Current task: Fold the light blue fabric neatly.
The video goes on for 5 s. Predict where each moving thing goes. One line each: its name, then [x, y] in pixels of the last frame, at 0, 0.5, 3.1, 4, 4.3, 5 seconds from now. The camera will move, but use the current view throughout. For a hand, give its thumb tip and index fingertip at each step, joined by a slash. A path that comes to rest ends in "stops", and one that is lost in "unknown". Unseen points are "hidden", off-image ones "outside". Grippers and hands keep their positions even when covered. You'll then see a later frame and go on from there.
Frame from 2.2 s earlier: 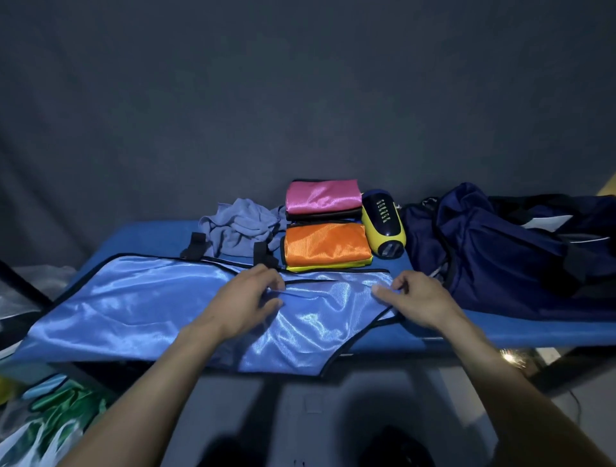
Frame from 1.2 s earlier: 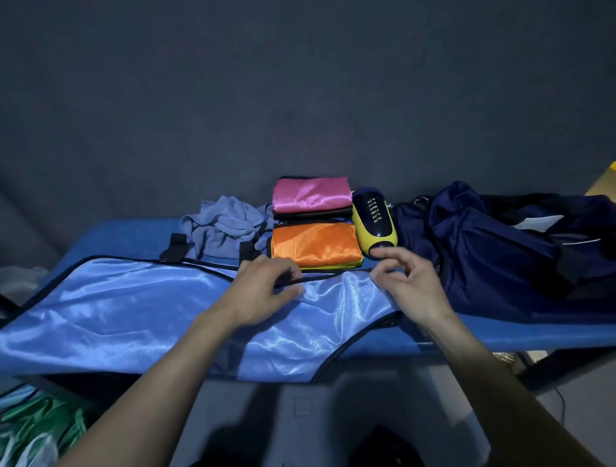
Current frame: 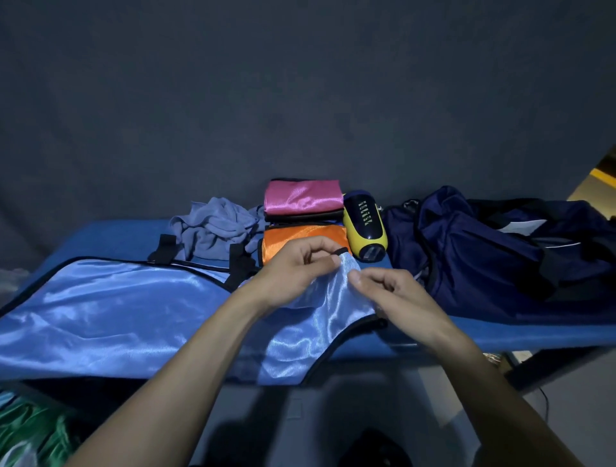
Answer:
light blue satin fabric with black trim: [173, 318] [177, 317] [218, 318] [220, 337] [227, 339] [252, 320]
left hand: [337, 261]/[342, 263] [291, 242]/[305, 235] [71, 257]/[63, 259] [229, 295]/[231, 277] [245, 281]/[239, 275] [259, 288]/[255, 272]
right hand: [349, 272]/[361, 302] [373, 280]/[382, 292] [365, 274]/[373, 278] [378, 287]/[383, 271] [385, 303]/[385, 289] [381, 228]/[378, 212]

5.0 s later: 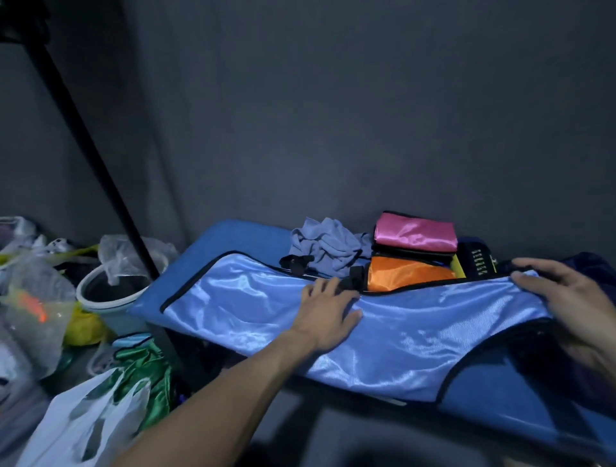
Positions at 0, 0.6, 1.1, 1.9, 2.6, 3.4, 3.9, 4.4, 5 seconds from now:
light blue satin fabric with black trim: [351, 337] [327, 326] [236, 314] [252, 299] [270, 310] [255, 307] [254, 309] [252, 304] [249, 308]
left hand: [359, 309]/[355, 293] [259, 279]/[253, 259] [190, 238]/[213, 256] [217, 214]/[231, 227] [207, 263]/[216, 263] [216, 252]/[208, 246] [240, 321]/[217, 323] [261, 390]/[291, 322] [256, 361]/[279, 334]
right hand: [510, 280]/[507, 263] [352, 194]/[349, 184] [198, 235]/[209, 231] [251, 263]/[243, 251] [301, 277]/[325, 271] [284, 303]/[284, 285] [276, 343]/[272, 309] [315, 382]/[307, 319] [329, 334]/[314, 316]

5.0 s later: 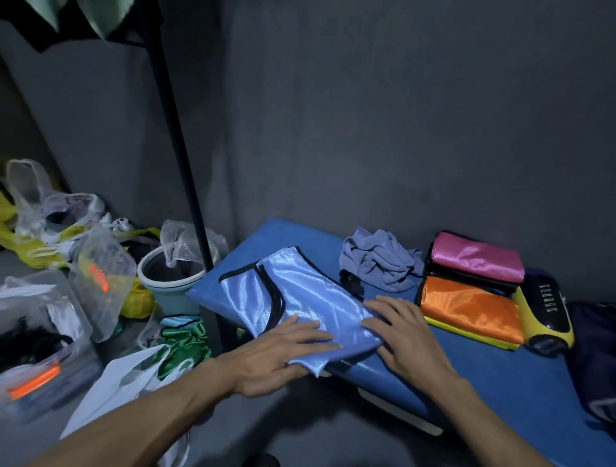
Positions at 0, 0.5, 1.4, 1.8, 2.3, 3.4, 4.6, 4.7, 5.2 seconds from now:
light blue satin fabric with black trim: [303, 308] [311, 307] [300, 282] [302, 289] [302, 292] [356, 299] [361, 344] stops
left hand: [310, 361]/[333, 338] [284, 308]/[298, 319] [258, 264]/[282, 276] [267, 268]/[261, 283] [280, 266]/[271, 250] [352, 268]/[348, 284] [329, 294]/[317, 289] [329, 291]/[323, 284] [330, 281]/[328, 287]
right hand: [378, 347]/[365, 327] [361, 328]/[367, 334] [338, 271]/[333, 268] [332, 269]/[349, 275] [333, 269]/[348, 278] [364, 332]/[365, 327] [383, 315]/[381, 312] [385, 308]/[384, 297] [384, 291]/[397, 293]

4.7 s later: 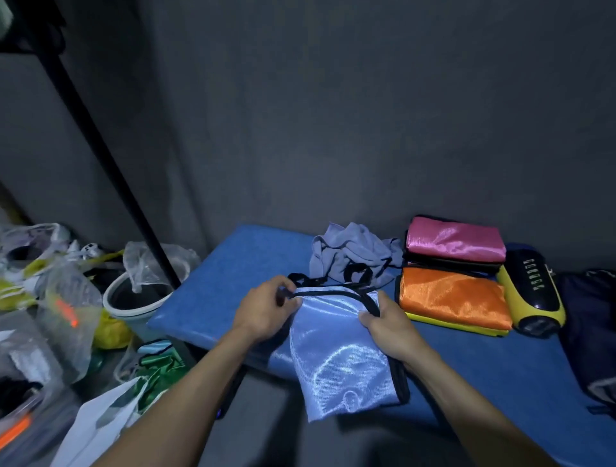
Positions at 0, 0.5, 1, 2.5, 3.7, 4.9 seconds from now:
left hand: [300, 299]/[292, 293] [299, 288]/[299, 295] [323, 288]/[308, 267] [335, 262]/[334, 262] [334, 300]/[346, 303] [309, 284]/[310, 280]
right hand: [361, 311]/[360, 297] [359, 292]/[375, 290] [353, 294]/[364, 282] [361, 301]/[353, 286] [359, 338]/[353, 324] [346, 332]/[332, 294]

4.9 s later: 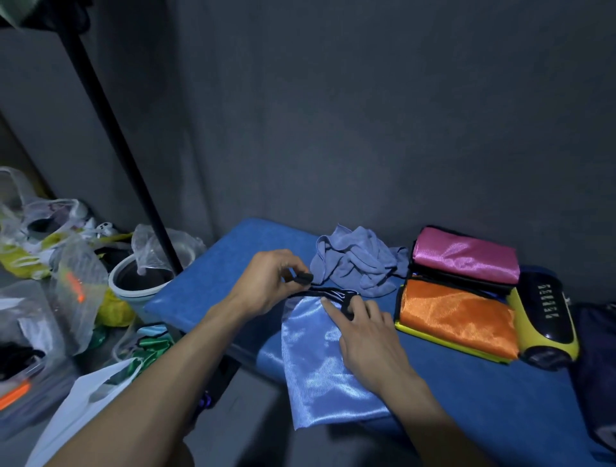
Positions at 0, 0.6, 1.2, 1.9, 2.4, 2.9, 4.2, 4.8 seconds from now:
light blue satin fabric with black trim: [329, 356] [335, 358] [338, 361] [324, 324] [321, 336] [325, 332] [322, 322] [339, 333]
left hand: [306, 286]/[307, 281] [303, 312]/[304, 314] [302, 315]/[302, 299] [293, 312]/[294, 298] [293, 353]/[291, 331] [304, 347]/[298, 329] [324, 373]/[334, 371] [337, 354]/[337, 339]
right hand: [340, 339]/[330, 299] [355, 301]/[349, 298] [352, 306]/[343, 290] [360, 319]/[356, 303] [328, 394]/[346, 354] [344, 370]/[346, 349] [357, 332]/[356, 332] [371, 379]/[354, 345]

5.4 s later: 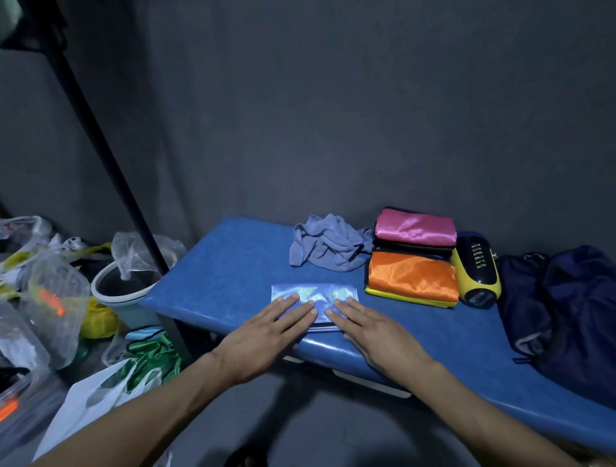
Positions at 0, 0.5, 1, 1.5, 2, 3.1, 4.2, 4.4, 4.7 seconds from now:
light blue satin fabric with black trim: [316, 305] [313, 306] [331, 306] [375, 329] [357, 372] [409, 268] [419, 272] stops
left hand: [287, 336]/[310, 310] [274, 329]/[310, 315] [299, 321]/[318, 294] [365, 317]/[377, 289] [369, 302]/[371, 319] [392, 229]/[389, 244] [407, 259]/[410, 250] stops
right hand: [346, 345]/[330, 314] [355, 329]/[324, 305] [337, 339]/[342, 316] [379, 301]/[365, 283] [370, 314]/[340, 308] [439, 240]/[450, 257] [450, 259]/[445, 264] [444, 250]/[442, 253] [442, 246]/[441, 249]

